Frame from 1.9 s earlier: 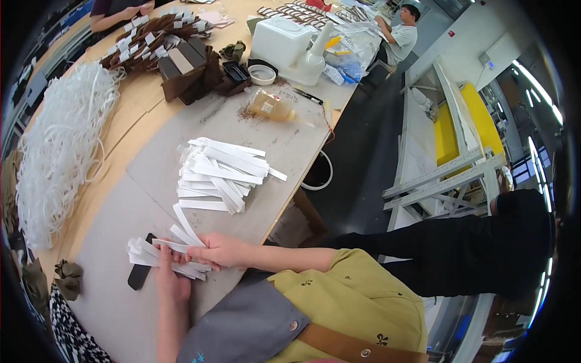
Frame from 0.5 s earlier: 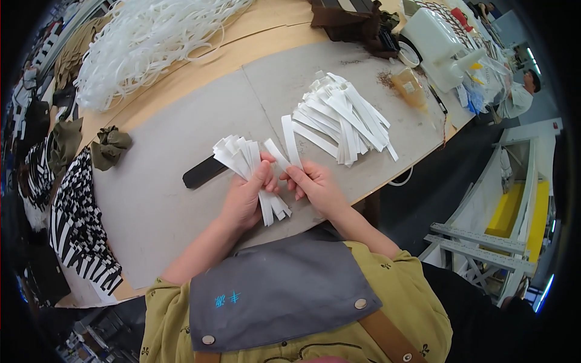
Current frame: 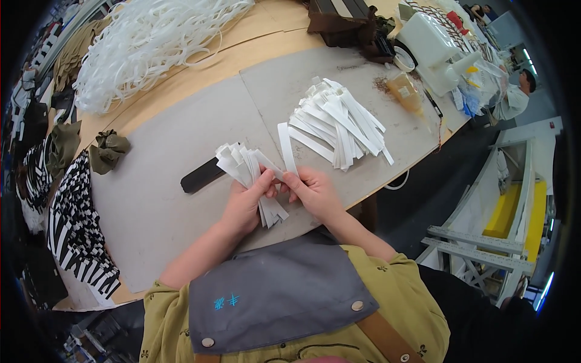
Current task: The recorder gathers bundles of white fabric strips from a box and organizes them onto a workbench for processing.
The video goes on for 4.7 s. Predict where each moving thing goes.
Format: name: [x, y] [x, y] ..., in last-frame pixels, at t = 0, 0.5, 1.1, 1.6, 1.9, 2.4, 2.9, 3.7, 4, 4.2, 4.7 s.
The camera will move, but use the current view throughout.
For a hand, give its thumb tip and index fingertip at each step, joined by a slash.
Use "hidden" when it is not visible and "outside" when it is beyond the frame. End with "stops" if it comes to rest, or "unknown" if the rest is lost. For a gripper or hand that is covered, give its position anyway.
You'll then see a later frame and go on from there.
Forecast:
few white fabric strips: [289, 159] [266, 167] hidden hidden hidden hidden hidden hidden hidden hidden hidden
few white fabric strips: hidden hidden hidden [300, 160] [277, 169] [278, 171] hidden hidden hidden hidden hidden
small bunch of white fabric strips: hidden hidden hidden hidden hidden hidden hidden hidden hidden [346, 125] [312, 156]
left hand: [267, 172]/[268, 169] [257, 166]/[265, 163] [268, 172]/[267, 173] [270, 174]/[273, 169] [273, 177]/[270, 176] [273, 173]/[274, 166] [266, 174]/[265, 170] [265, 175]/[265, 171] [266, 175]/[266, 170] [266, 176]/[265, 173] [259, 181]/[264, 179]
right hand: [288, 174]/[280, 185] [280, 188]/[280, 193] [352, 130]/[357, 128] [306, 169]/[310, 168] [288, 179]/[292, 177] [288, 177]/[288, 175] [343, 126]/[361, 119] [329, 134]/[339, 117] [346, 127]/[352, 119] [343, 129]/[350, 122] [316, 152]/[298, 160]

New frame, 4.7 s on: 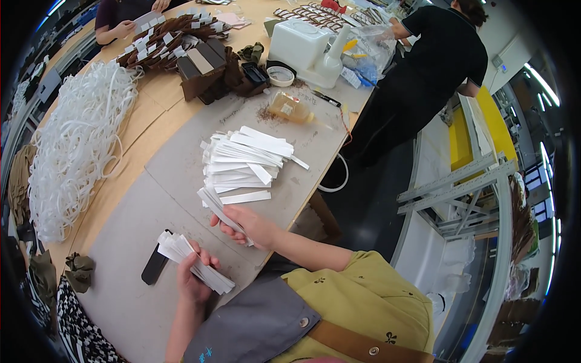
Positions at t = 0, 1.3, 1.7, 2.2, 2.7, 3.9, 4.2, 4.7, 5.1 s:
small bunch of white fabric strips: [223, 214] [204, 233] [204, 234] [210, 226] [209, 228] [207, 227] [204, 220] [196, 240] [205, 227]
left hand: [193, 254]/[197, 250] [203, 245]/[202, 241] [202, 245]/[202, 241] [189, 242]/[194, 241] [199, 243]/[200, 237] [189, 243]/[190, 241] [180, 239]/[189, 240] [191, 247]/[189, 243] [187, 241]/[194, 238]
right hand: [223, 210]/[215, 223] [214, 238]/[218, 245] [214, 242]/[216, 245] [216, 232]/[214, 241] [211, 241]/[210, 243] [212, 237]/[213, 250] [213, 235]/[209, 240] [206, 248]/[207, 249] [213, 241]/[211, 244]

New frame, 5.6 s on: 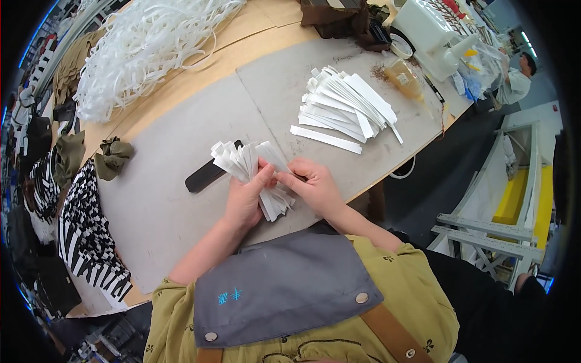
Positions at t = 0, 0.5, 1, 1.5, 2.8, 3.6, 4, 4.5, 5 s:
small bunch of white fabric strips: [276, 162] [288, 153] hidden hidden [286, 159] [291, 166] [287, 163] [271, 166] hidden
small bunch of white fabric strips: hidden hidden hidden hidden hidden hidden hidden [382, 98] [369, 93]
left hand: [268, 165]/[265, 164] [257, 161]/[262, 154] [253, 163]/[256, 163] [254, 157]/[257, 160] [269, 164]/[268, 160] [260, 160]/[267, 157] [271, 167]/[270, 164] stops
right hand: [281, 177]/[279, 179] [291, 168]/[287, 179] [316, 151]/[318, 141] [317, 141]/[318, 136] [290, 163]/[287, 173] [291, 164]/[280, 173] [287, 169]/[285, 179] [281, 182]/[282, 181] [367, 100]/[376, 96]

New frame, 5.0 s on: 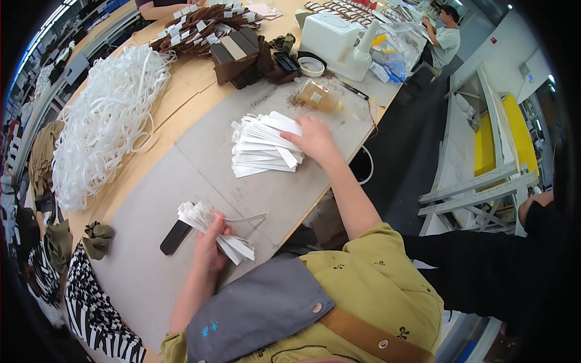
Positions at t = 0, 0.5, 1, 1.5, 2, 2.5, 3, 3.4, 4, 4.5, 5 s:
small bunch of white fabric strips: [287, 124] [279, 119] [246, 194] [233, 211] [231, 214] [237, 214] stops
left hand: [220, 218]/[220, 217] [218, 220]/[219, 218] [219, 219]/[221, 218] [219, 217]/[221, 214] [216, 218]/[219, 218] [205, 214]/[210, 208] [218, 216]/[219, 213] [202, 213]/[209, 208] [213, 215]/[217, 214] [217, 215]/[218, 215] [219, 216]/[221, 214]
right hand: [288, 131]/[296, 124] [289, 131]/[294, 127] [249, 196]/[242, 199] [237, 209]/[235, 220] [236, 210]/[230, 221] [237, 210]/[232, 208] [236, 208]/[232, 214] [238, 206]/[232, 205] [233, 214]/[228, 219] stops

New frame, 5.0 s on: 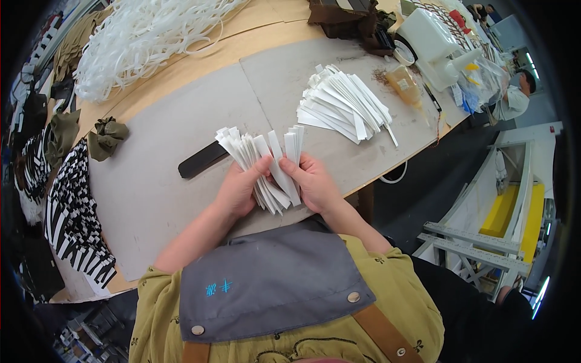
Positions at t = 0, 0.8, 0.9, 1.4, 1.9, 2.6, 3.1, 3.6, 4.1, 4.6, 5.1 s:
small bunch of white fabric strips: [289, 165] [301, 161] [296, 161] [281, 160] [292, 164] [295, 162] [290, 166] [293, 165] [288, 171] [275, 160] hidden
right hand: [285, 158]/[274, 159] [310, 147]/[287, 162] [305, 149]/[284, 163] [289, 159]/[281, 179] [293, 154]/[280, 165] [294, 153]/[284, 159] [286, 158]/[276, 170] [290, 156]/[282, 165] [283, 160]/[277, 168] [292, 160]/[287, 167] [353, 116]/[357, 111]

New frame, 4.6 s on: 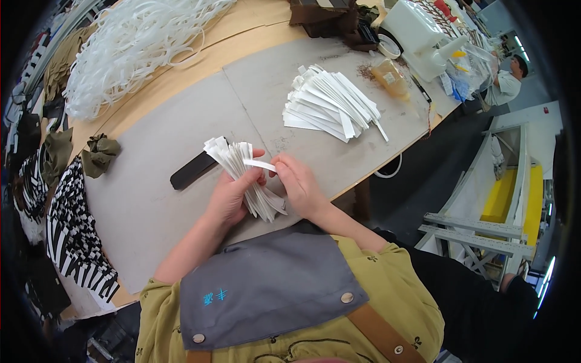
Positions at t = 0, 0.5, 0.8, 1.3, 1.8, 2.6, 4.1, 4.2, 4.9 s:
thick bundle of white fabric strips: [245, 178] [241, 182] [244, 179] [242, 181] [242, 181] [240, 179] [209, 90] stops
small bunch of white fabric strips: hidden hidden [353, 91] [345, 89] [268, 158] [260, 159] [288, 150] [287, 151] [273, 156]
left hand: [259, 168]/[259, 155] [249, 166]/[248, 162] [251, 164]/[250, 163] [248, 164]/[249, 162] [245, 159]/[249, 161] [252, 162]/[253, 161] [237, 112]/[229, 93] [245, 125]/[239, 108] [265, 162]/[268, 159]
right hand: [279, 164]/[276, 171] [338, 115]/[343, 110] [363, 101]/[369, 96] [347, 109]/[347, 102] [274, 157]/[267, 163] [265, 165]/[259, 172] [294, 148]/[278, 162] [292, 150]/[277, 162] [279, 161]/[275, 173]

